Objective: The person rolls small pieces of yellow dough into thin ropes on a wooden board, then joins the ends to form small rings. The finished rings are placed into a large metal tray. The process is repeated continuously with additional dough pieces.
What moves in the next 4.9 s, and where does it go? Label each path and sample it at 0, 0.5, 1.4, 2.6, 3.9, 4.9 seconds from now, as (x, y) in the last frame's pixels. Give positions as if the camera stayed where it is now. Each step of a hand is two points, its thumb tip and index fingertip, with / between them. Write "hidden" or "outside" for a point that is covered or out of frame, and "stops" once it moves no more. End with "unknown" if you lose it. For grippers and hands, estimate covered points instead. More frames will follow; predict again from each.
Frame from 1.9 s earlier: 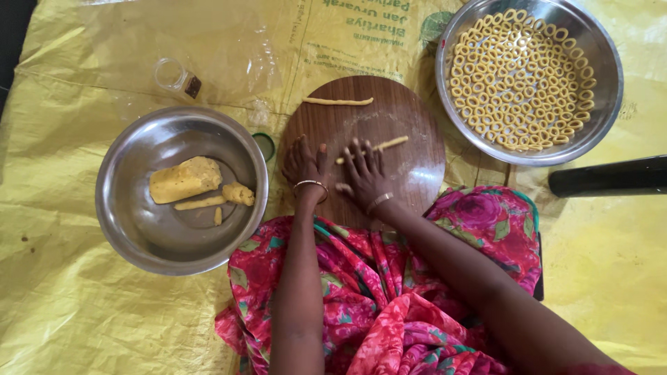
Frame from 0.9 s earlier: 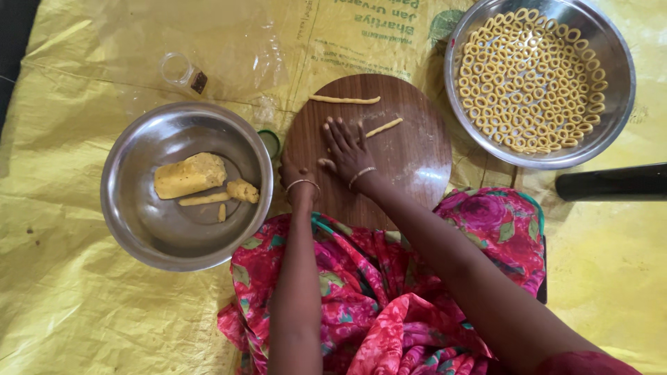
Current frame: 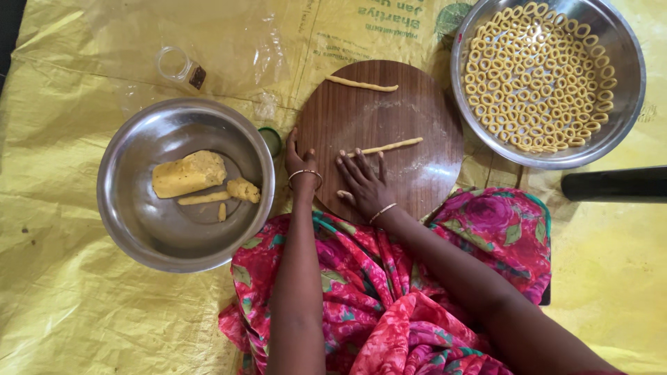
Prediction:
yellow dough rope: (382, 148) (378, 136) (378, 142) (377, 135) (381, 131) (382, 136)
right hand: (338, 191)/(339, 157) (331, 168)/(333, 137) (339, 173)/(343, 142) (339, 160)/(346, 127) (349, 148)/(354, 116) (356, 158)/(365, 126)

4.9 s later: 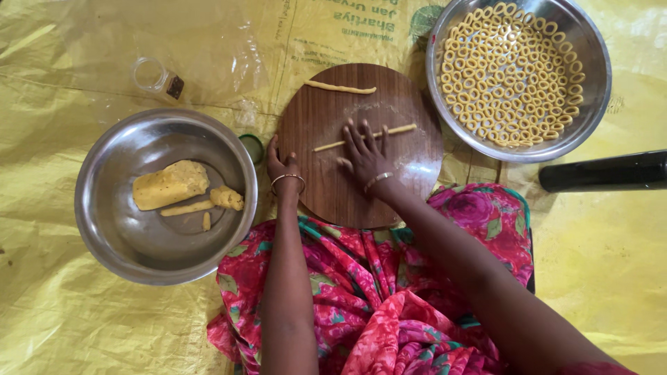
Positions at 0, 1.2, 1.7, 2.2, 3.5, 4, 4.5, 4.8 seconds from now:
yellow dough rope: (365, 138) (366, 132) (368, 132) (371, 132) (372, 131) (374, 136) (378, 141) (382, 144)
left hand: (293, 154)/(275, 135) (292, 153)/(274, 134) (293, 153)/(274, 135) (292, 153)/(274, 135) (290, 153)/(272, 135) (337, 155)/(332, 133) (340, 152)/(338, 138) (343, 152)/(338, 146)
right hand: (340, 161)/(347, 128) (345, 147)/(354, 115) (351, 147)/(360, 116) (358, 147)/(366, 117) (370, 139)/(376, 110) (390, 138)/(382, 117) (405, 140)/(391, 120) (417, 133)/(413, 123)

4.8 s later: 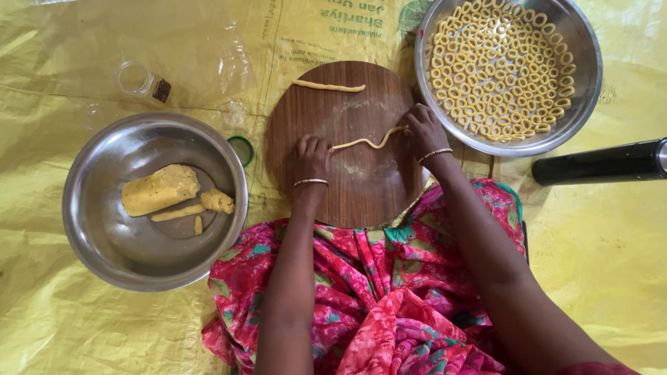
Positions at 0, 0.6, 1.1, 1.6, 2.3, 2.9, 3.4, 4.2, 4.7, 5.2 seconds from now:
yellow dough rope: (371, 144) (341, 150) (335, 142) (340, 145) (340, 141) (346, 146) (347, 143) (351, 142) stops
left hand: (332, 153)/(327, 147) (290, 152)/(288, 147) (288, 155)/(287, 149) (288, 149)/(287, 143) (289, 145)/(286, 137) (294, 147)/(293, 140) stops
right hand: (407, 131)/(403, 121) (380, 139)/(372, 133) (332, 155)/(337, 122) (336, 164)/(341, 131) (335, 155)/(342, 122) (345, 168)/(354, 135) (349, 163)/(358, 130) (356, 153)/(364, 122) (359, 153)/(369, 122) (365, 156)/(373, 126)

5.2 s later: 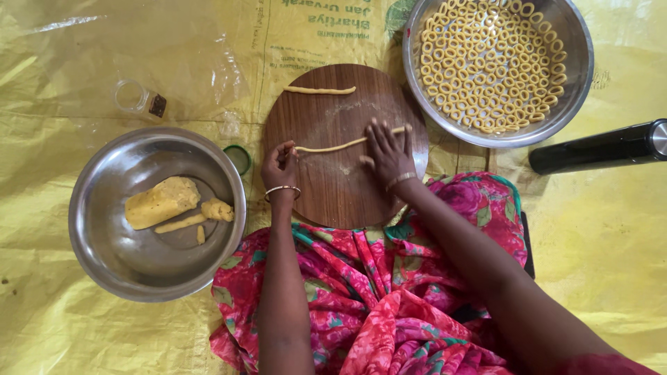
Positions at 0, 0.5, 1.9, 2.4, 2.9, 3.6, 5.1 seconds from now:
yellow dough rope: (350, 144) (351, 145) (316, 157) (317, 152) (322, 158) (323, 155) (327, 150)
left hand: (294, 151)/(291, 144) (294, 150)/(292, 144) (252, 160)/(250, 151) (261, 157)/(258, 149) (263, 158)/(261, 150) stops
right hand: (362, 157)/(369, 127) (366, 160)/(375, 130) (366, 146)/(360, 139) (333, 158)/(339, 126) (339, 162)/(343, 131) (340, 162)/(344, 130) (351, 148)/(359, 117)

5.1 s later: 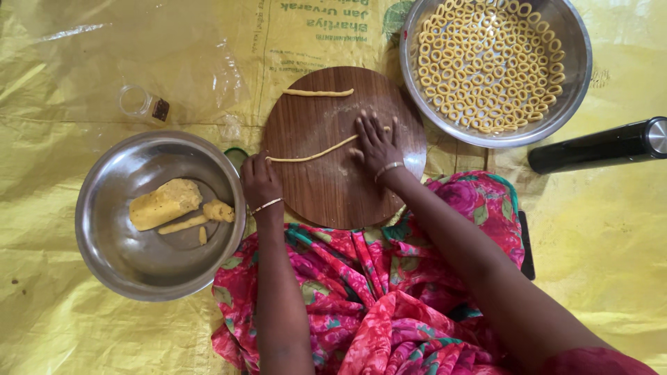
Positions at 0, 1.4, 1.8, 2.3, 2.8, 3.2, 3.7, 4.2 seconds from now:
yellow dough rope: (328, 151) (334, 147) (336, 150) (338, 149) (341, 150) (337, 146) (296, 151) (300, 162)
left hand: (268, 159)/(265, 151) (270, 159)/(266, 152) (270, 158)/(266, 152) (269, 159)/(267, 152) (270, 159)/(267, 151) (266, 157)/(264, 150) (219, 165)/(206, 157) (229, 162)/(219, 154)
right hand: (352, 150)/(360, 118) (364, 145)/(376, 114) (370, 158)/(382, 126) (371, 157)/(387, 124) (378, 155)/(392, 125) (399, 133)/(394, 123) (374, 139)/(373, 131) (351, 172)/(351, 142)

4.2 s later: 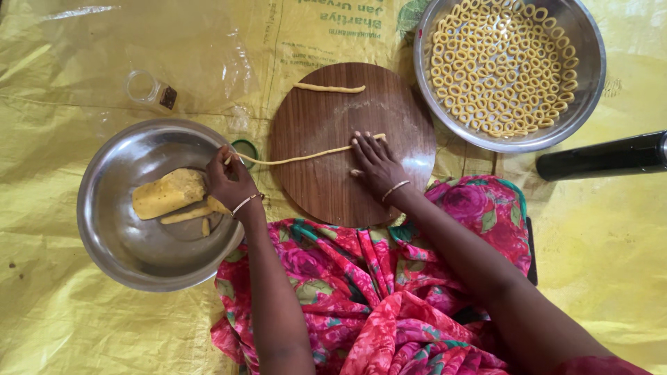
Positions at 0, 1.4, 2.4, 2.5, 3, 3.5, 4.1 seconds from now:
yellow dough rope: (305, 157) (312, 155) (319, 154) (319, 155) (325, 154) (328, 153) (328, 146)
left hand: (235, 155)/(225, 147) (246, 151)/(235, 139) (249, 150)/(239, 140) (250, 151)/(239, 140) (251, 152)/(241, 140) stops
right hand: (355, 169)/(357, 139) (365, 168)/(376, 137) (373, 165)/(387, 134) (375, 164)/(388, 134) (381, 161)/(394, 130) (386, 163)/(400, 135) (388, 143)/(404, 116)

